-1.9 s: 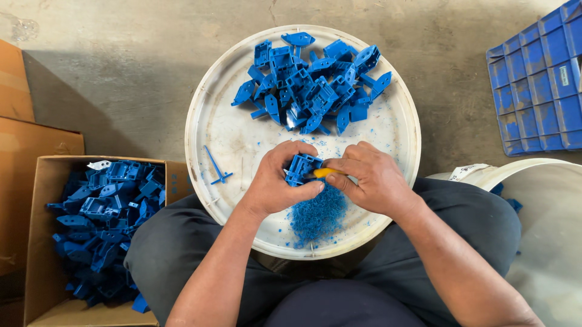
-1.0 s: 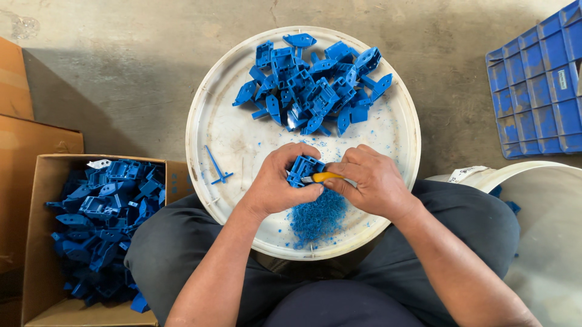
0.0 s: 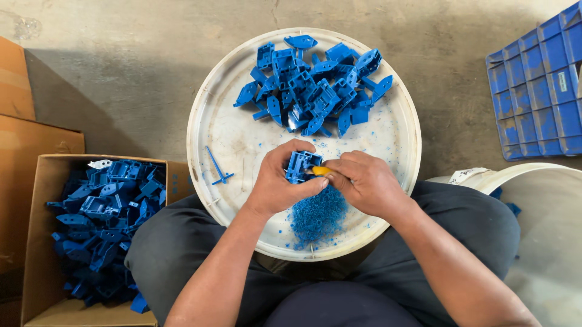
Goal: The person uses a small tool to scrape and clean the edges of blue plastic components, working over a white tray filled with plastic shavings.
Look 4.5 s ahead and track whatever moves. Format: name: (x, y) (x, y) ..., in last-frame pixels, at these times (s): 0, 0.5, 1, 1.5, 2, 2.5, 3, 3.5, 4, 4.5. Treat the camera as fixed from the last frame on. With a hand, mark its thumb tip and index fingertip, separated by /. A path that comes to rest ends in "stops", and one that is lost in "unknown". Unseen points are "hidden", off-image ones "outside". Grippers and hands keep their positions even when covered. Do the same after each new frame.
blue plastic component: (303, 167) (306, 170) (305, 169) (306, 171) (306, 171) (307, 170) (309, 170) (307, 166) (311, 169) (319, 172)
yellow utility knife: (327, 172) (328, 176) (326, 179) (327, 175) (327, 179) (329, 179) (355, 151) (361, 152) (354, 160) (347, 160)
left hand: (325, 184)/(316, 156) (322, 190)/(317, 157) (322, 190)/(317, 159) (325, 194)/(318, 159) (325, 195)/(318, 161) (326, 194)/(318, 159) (334, 198)/(318, 156) (333, 193)/(316, 153) (333, 199)/(319, 156) (327, 190)/(319, 156)
right hand: (327, 176)/(326, 166) (328, 178)/(328, 177) (328, 183)/(327, 179) (329, 179)/(331, 177) (328, 182)/(328, 177) (331, 182)/(331, 181) (342, 159)/(340, 159) (344, 162)/(339, 152) (334, 173)/(335, 174) (331, 170)/(328, 155)

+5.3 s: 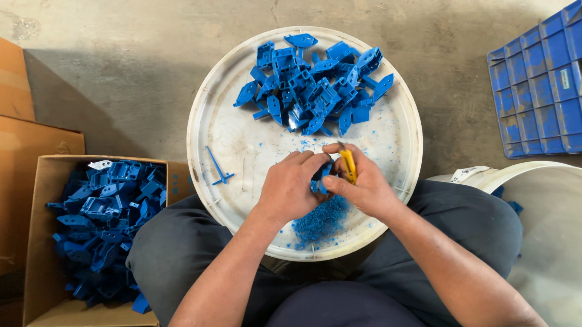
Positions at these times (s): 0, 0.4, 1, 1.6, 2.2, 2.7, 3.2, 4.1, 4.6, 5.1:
blue plastic component: (321, 180) (323, 174) (328, 164) (297, 170) (298, 172) (298, 165) (300, 168) (296, 165) (303, 173) (304, 172)
yellow utility knife: (348, 163) (354, 159) (368, 149) (339, 161) (335, 164) (335, 169) (330, 170) (335, 165) (352, 174) (352, 175)
left hand: (326, 194)/(326, 164) (328, 193)/(324, 157) (336, 187)/(319, 147) (297, 146)/(302, 146) (300, 146)/(301, 147) (318, 162)/(303, 137) (325, 170)/(311, 144) (286, 141)/(295, 143) (292, 147)/(296, 163) (294, 146)/(296, 165)
right hand: (326, 182)/(327, 150) (335, 171)/(331, 150) (350, 163)/(343, 143) (333, 169)/(321, 165) (333, 173)/(324, 149) (329, 168)/(324, 168) (325, 170)/(326, 175) (332, 168)/(325, 159) (311, 183)/(330, 169) (313, 182)/(333, 173)

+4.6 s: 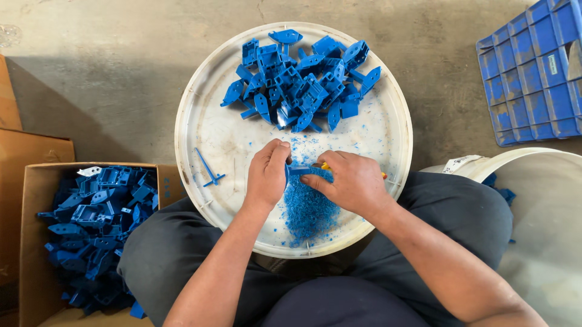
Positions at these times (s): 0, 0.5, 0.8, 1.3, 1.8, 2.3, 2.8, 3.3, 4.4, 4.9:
blue plastic component: (296, 171) (296, 170) (296, 170) (297, 170) (296, 173) (296, 182) (298, 182) (298, 182) (315, 173) (96, 177)
yellow utility knife: (344, 170) (344, 171) (344, 172) (344, 173) (342, 176) (329, 174) (329, 176) (329, 179) (349, 169) (353, 148)
left hand: (283, 145)/(288, 161) (285, 145)/(289, 164) (286, 145)/(290, 163) (287, 146)/(289, 164) (285, 145)/(291, 161) (290, 151)/(299, 161) (291, 154)/(301, 161) (291, 153)/(300, 161) (307, 146)/(311, 150) (106, 155)/(90, 156)
right hand: (303, 181)/(322, 166) (305, 180)/(325, 170) (306, 180)/(327, 174) (305, 180)/(328, 176) (304, 183)/(328, 181) (304, 188)/(325, 179) (305, 186)/(326, 182) (305, 187)/(331, 189) (335, 174)/(331, 160) (340, 155)/(338, 145)

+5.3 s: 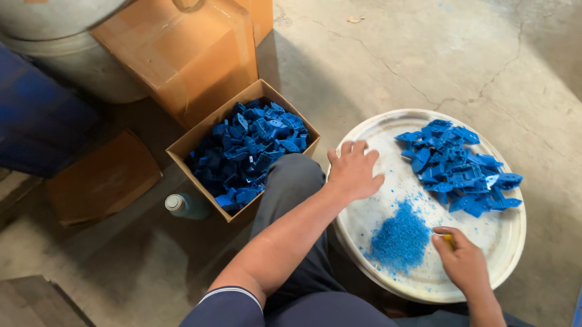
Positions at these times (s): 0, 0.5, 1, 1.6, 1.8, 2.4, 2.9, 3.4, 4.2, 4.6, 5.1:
yellow utility knife: (447, 238) (421, 249) (403, 249) (410, 251) (408, 244) (406, 246) (429, 259) (469, 294) (469, 294) (469, 294) hidden
light blue bottle with white cap: (188, 205) (188, 205) (188, 205) (188, 205) (188, 205) hidden hidden hidden hidden hidden (475, 300)
left hand: (379, 177)/(372, 156) (371, 183)/(365, 165) (362, 208)/(357, 189) (364, 205)/(352, 182) (362, 213)/(349, 187) (354, 215)/(343, 187) (349, 187)/(342, 161) (440, 204)/(440, 182) (462, 197)/(461, 180) (439, 219)/(457, 194) (444, 274)/(464, 260)
right hand: (434, 240)/(435, 232) (416, 255)/(412, 246) (398, 248)/(396, 239) (387, 251)/(388, 241) (379, 254)/(380, 242) (372, 249)/(376, 237) (404, 257)/(414, 244) outside outside (375, 288)/(378, 253) (325, 231)/(338, 189)

